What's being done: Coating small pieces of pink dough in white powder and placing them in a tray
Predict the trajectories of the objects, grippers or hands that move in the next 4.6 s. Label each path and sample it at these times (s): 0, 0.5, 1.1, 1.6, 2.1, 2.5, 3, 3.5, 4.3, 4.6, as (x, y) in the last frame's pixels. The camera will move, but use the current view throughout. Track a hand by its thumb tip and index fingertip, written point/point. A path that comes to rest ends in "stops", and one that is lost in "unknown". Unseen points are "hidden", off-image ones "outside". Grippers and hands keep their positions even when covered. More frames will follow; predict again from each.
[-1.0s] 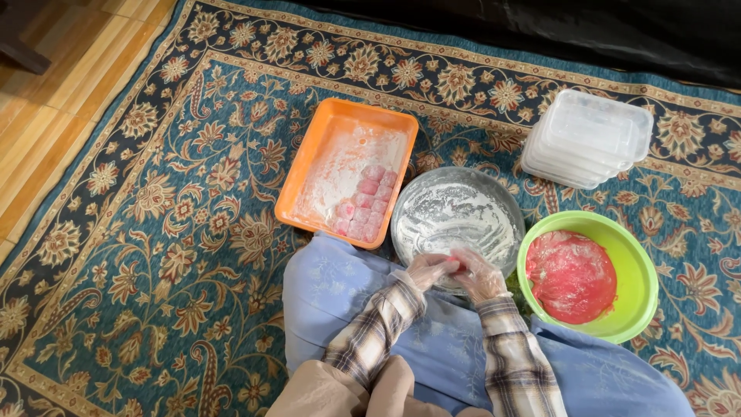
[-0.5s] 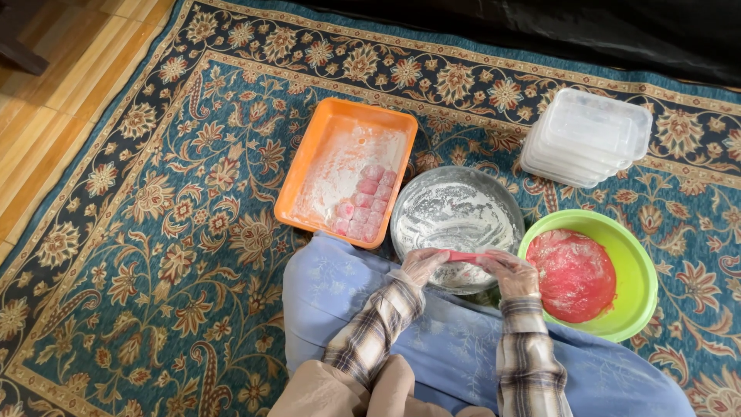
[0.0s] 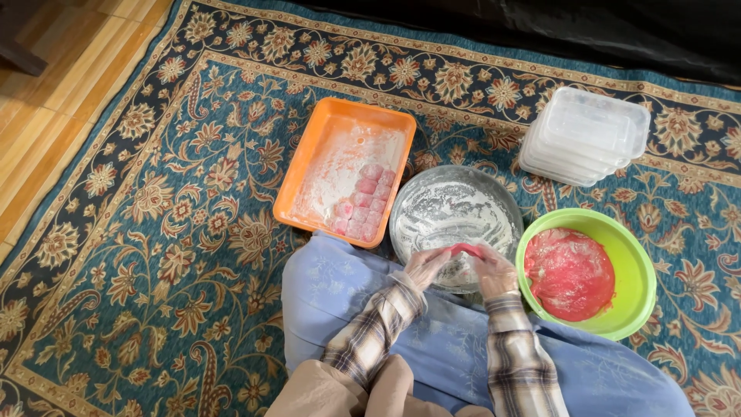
small piece of pink dough: (463, 248) (453, 251) (462, 254) (463, 249) (455, 254) (456, 258) (464, 252) (442, 248) (460, 255) (459, 255)
right hand: (467, 257)/(478, 245) (458, 268)/(473, 239) (475, 256)/(484, 246) (482, 264)/(479, 256) (454, 270)/(466, 242) (455, 265)/(457, 255) (484, 253)/(488, 249) (462, 280)/(445, 265) (481, 257)/(488, 250) (472, 257)/(477, 250)

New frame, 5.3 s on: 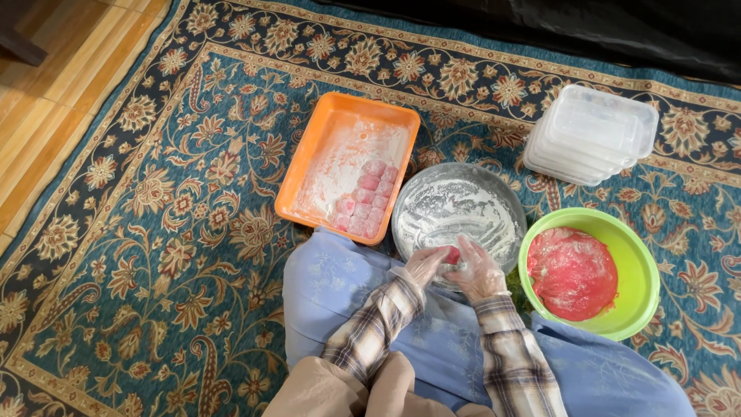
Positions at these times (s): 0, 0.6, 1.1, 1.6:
right hand: (452, 273)/(453, 249) (471, 257)/(476, 249) (465, 255)/(471, 246) (460, 271)/(473, 240)

